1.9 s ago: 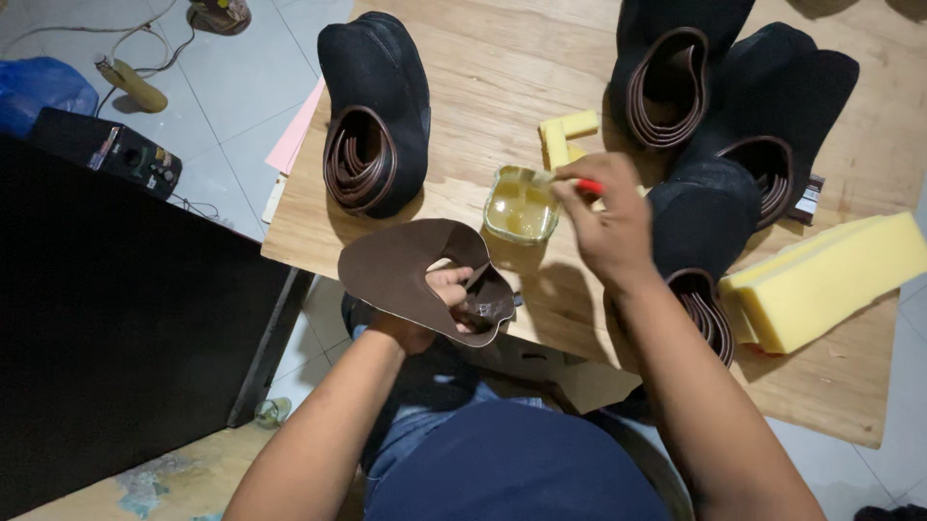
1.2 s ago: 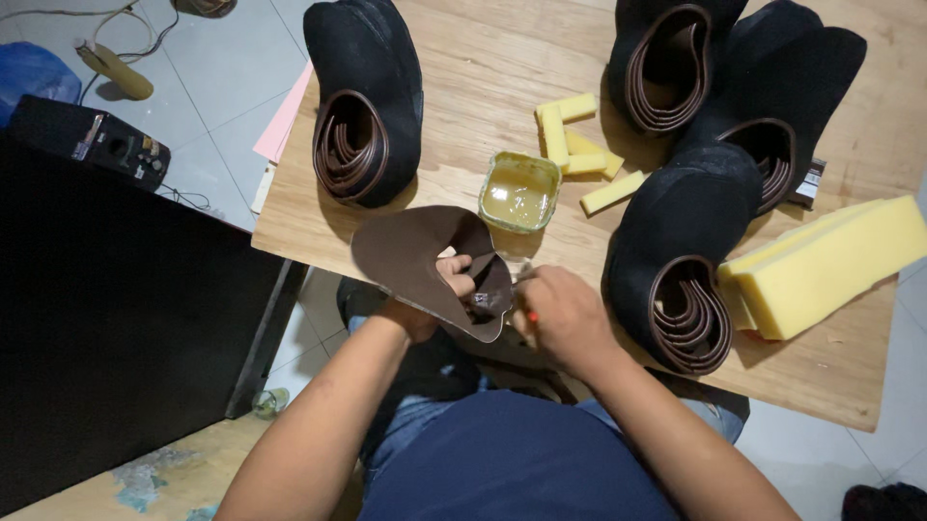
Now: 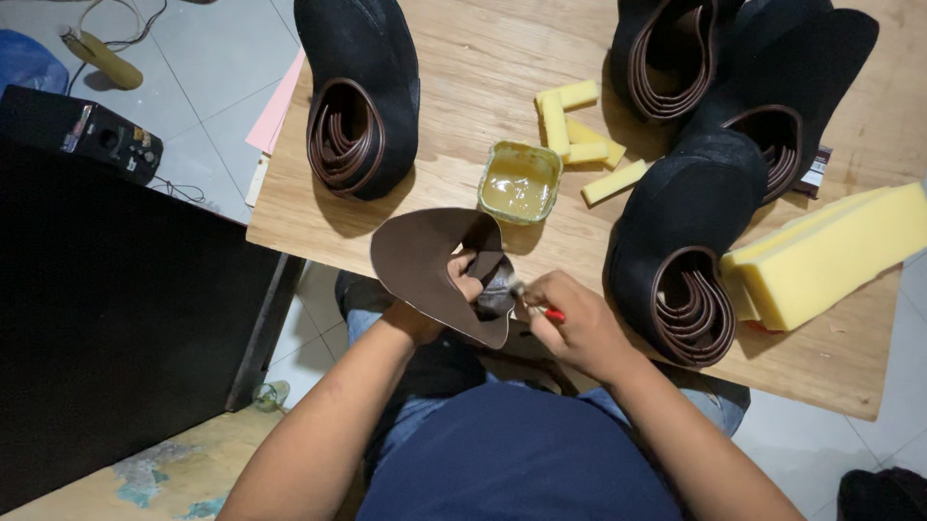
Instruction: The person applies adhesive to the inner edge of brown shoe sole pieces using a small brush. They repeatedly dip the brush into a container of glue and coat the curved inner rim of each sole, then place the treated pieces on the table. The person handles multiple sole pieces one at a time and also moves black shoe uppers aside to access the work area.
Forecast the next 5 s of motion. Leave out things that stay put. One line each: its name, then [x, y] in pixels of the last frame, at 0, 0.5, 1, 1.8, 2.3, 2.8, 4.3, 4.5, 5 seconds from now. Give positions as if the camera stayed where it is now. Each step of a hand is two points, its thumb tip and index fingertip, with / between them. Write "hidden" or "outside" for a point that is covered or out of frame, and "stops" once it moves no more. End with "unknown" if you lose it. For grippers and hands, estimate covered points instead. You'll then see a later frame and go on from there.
small brush with red-tipped handle: [536, 302] [523, 316] [518, 313] [540, 326] [510, 290] [543, 315] [530, 281] [527, 298] [552, 206]
brown curved shoe piece: [443, 274] [435, 281] [434, 317] [437, 316] [428, 287] [434, 291] [413, 305] [415, 305] [418, 289]
left hand: [479, 291]/[490, 271] [474, 287]/[482, 252] [479, 315]/[491, 268] [467, 310]/[467, 251] [466, 300]/[470, 266] [471, 306]/[483, 271] [459, 299]/[473, 268] [458, 299]/[469, 267] [460, 290]/[471, 239]
right hand: [533, 315]/[532, 300] [525, 330]/[520, 320] [527, 324]/[514, 314] [543, 332]/[535, 324] [515, 314]/[504, 292] [540, 326]/[540, 315] [538, 284]/[532, 278] [526, 301]/[523, 297] [552, 214]/[558, 206]

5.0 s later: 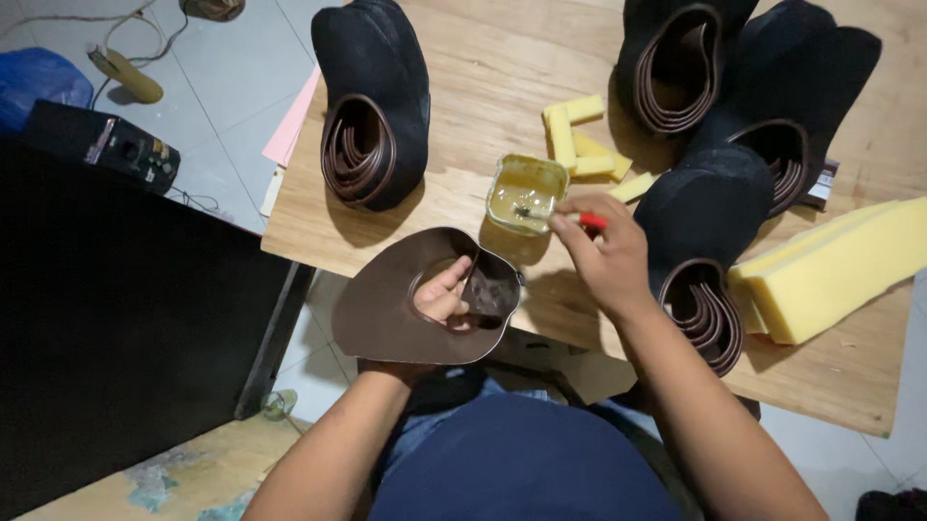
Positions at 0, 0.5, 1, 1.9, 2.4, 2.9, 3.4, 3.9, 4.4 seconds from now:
small brush with red-tipped handle: [559, 217] [553, 238] [500, 262] [502, 277] [505, 284] [515, 288] [516, 303] [521, 313] [537, 297]
left hand: [468, 300]/[479, 249] [457, 299]/[470, 253] [454, 300]/[481, 263] [468, 303]/[496, 269] [468, 303]/[471, 256] [460, 283]/[466, 283] [457, 277]/[467, 278] [457, 277]/[466, 277] [463, 288]/[463, 278]
right hand: [560, 225]/[565, 217] [559, 236]/[558, 224] [505, 278]/[506, 262] [502, 291]/[500, 275] [512, 293]/[511, 281] [521, 296]/[519, 286] [519, 314]/[520, 305] [524, 321]/[527, 313] [537, 305]/[539, 297]

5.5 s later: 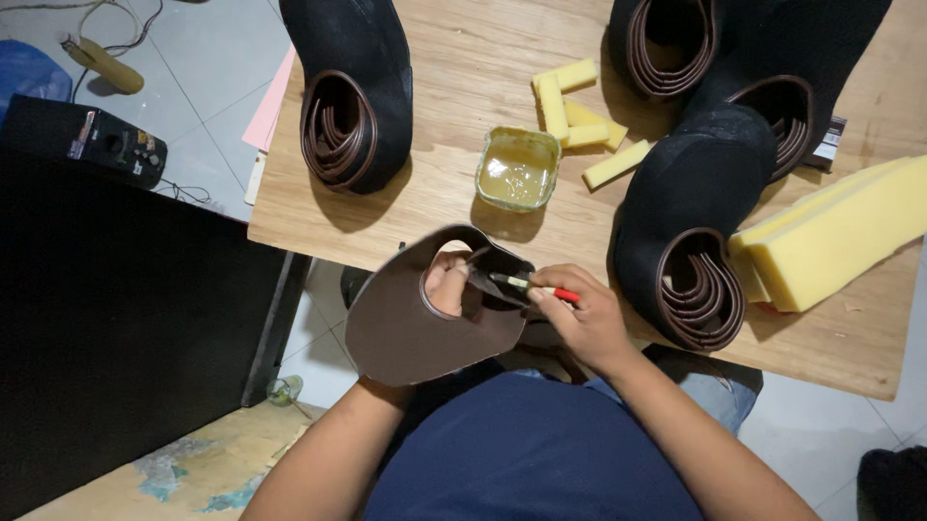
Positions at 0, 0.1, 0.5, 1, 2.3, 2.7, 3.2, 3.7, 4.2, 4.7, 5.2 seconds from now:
small brush with red-tipped handle: [533, 287] [534, 284] [569, 283] [523, 275] [546, 264] [569, 257] [559, 245] stops
brown curved shoe piece: [435, 307] [434, 315] [427, 283] [438, 279] [432, 280] [404, 287] [421, 292] [463, 233] [578, 15] outside outside
left hand: [488, 296]/[480, 264] [490, 298]/[484, 266] [474, 285]/[479, 263] [483, 313]/[494, 274] [468, 271]/[485, 273] [441, 268]/[461, 260] [462, 279]/[477, 279] [462, 242]/[467, 249] [461, 229]/[446, 229] [465, 238]/[449, 237] [466, 239]/[451, 237]
right hand: [537, 296]/[537, 285] [537, 289]/[537, 281] [588, 265]/[580, 270] [514, 278]/[519, 266] [547, 285]/[549, 271] [575, 237]/[610, 206] [561, 244]/[585, 205] [558, 219]/[556, 213] [641, 78]/[639, 76] outside outside

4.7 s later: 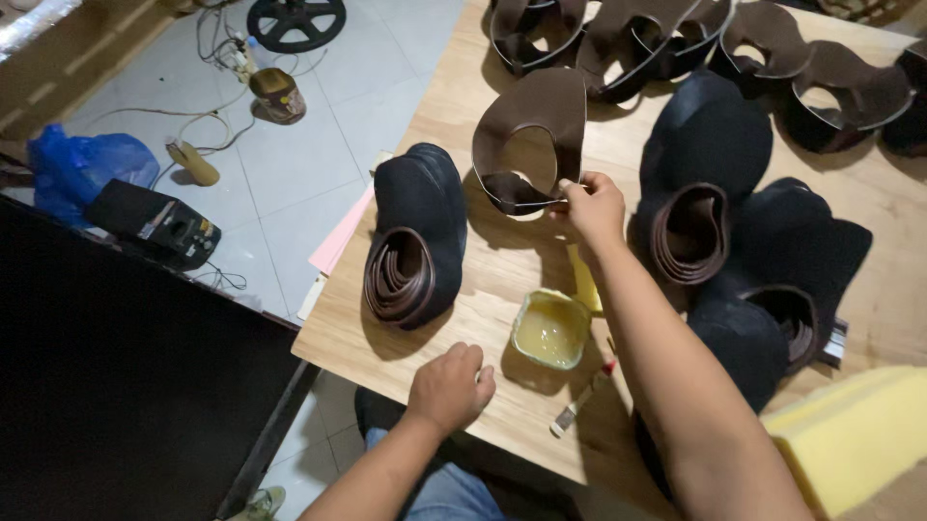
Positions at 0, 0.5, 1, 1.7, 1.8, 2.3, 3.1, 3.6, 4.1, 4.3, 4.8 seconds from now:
brown curved shoe piece: [530, 142] [509, 127] [506, 139] stops
stack of black shoe uppers: [701, 174] [701, 174] [702, 164] [720, 154] [759, 148] [757, 147] [710, 152] [815, 169] outside outside outside
left hand: [490, 371]/[474, 369] [490, 372]/[476, 369] [488, 372]/[475, 367] [485, 368]/[471, 366] [485, 369]/[470, 366] [485, 368]/[469, 367] [484, 371]/[470, 369] [482, 366]/[467, 365] [468, 360]/[450, 364] [455, 355]/[439, 358] [428, 342]/[408, 344]
right hand: [563, 177]/[568, 175] [523, 168]/[529, 166] [628, 233]/[667, 210] [666, 230]/[705, 188] [696, 220]/[743, 183] [700, 238]/[730, 190] [648, 223]/[684, 179] [687, 236]/[760, 198] outside outside outside

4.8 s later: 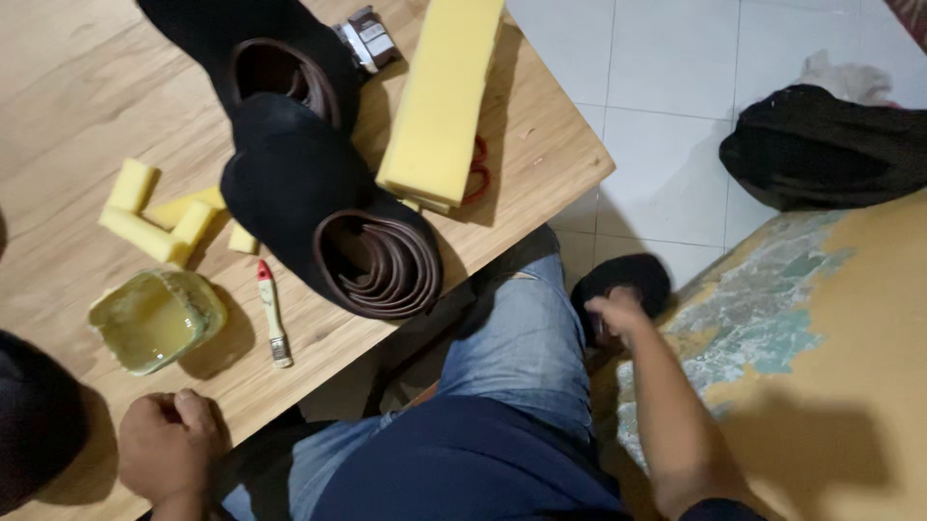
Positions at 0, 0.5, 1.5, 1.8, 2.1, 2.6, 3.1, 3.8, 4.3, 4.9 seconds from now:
stack of black shoe uppers: [623, 294] [621, 314] hidden hidden [590, 329] stops
stack of black shoe uppers: [261, 51] [261, 51] [261, 51] [261, 51] [262, 23] outside outside outside [159, 28] [159, 28]
stack of black shoe uppers: [32, 417] [32, 417] [32, 417] [32, 417] [32, 417] [32, 417] [32, 417] outside outside outside
left hand: [184, 393]/[177, 411] [175, 392]/[185, 411] [205, 385]/[201, 398] [212, 379]/[208, 392] [216, 379]/[212, 389] [217, 375]/[210, 386] [219, 367]/[205, 376] [53, 435]/[68, 412] [122, 425]/[79, 426] [20, 455]/[37, 435]
right hand: [580, 295]/[595, 302] [587, 325]/[607, 313] [482, 155]/[486, 133] [330, 121]/[303, 74] [377, 121]/[310, 71] outside [420, 14]/outside [280, 84]/[236, 24] [228, 450]/[109, 436] [306, 417]/[255, 364]

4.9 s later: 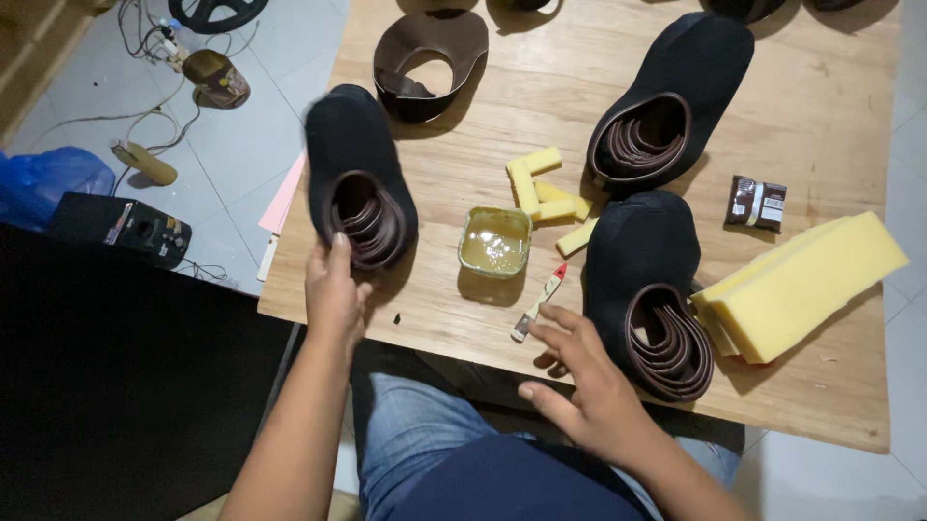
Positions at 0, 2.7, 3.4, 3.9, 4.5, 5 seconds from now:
stack of black shoe uppers: [671, 106] [671, 106] [671, 106] [685, 76] [402, 437] [492, 431]
stack of black shoe uppers: [359, 178] outside hidden hidden hidden hidden
left hand: [340, 243]/[334, 237] [399, 351]/[398, 334] [424, 383]/[427, 368] [398, 391]/[400, 378] [258, 348]/[316, 325] [450, 431]/[457, 429]
right hand: [526, 393]/[531, 329] [680, 472]/[670, 466] [628, 255]/[659, 212] [614, 160]/[643, 96] [509, 435]/[465, 390] [571, 393]/[541, 402]

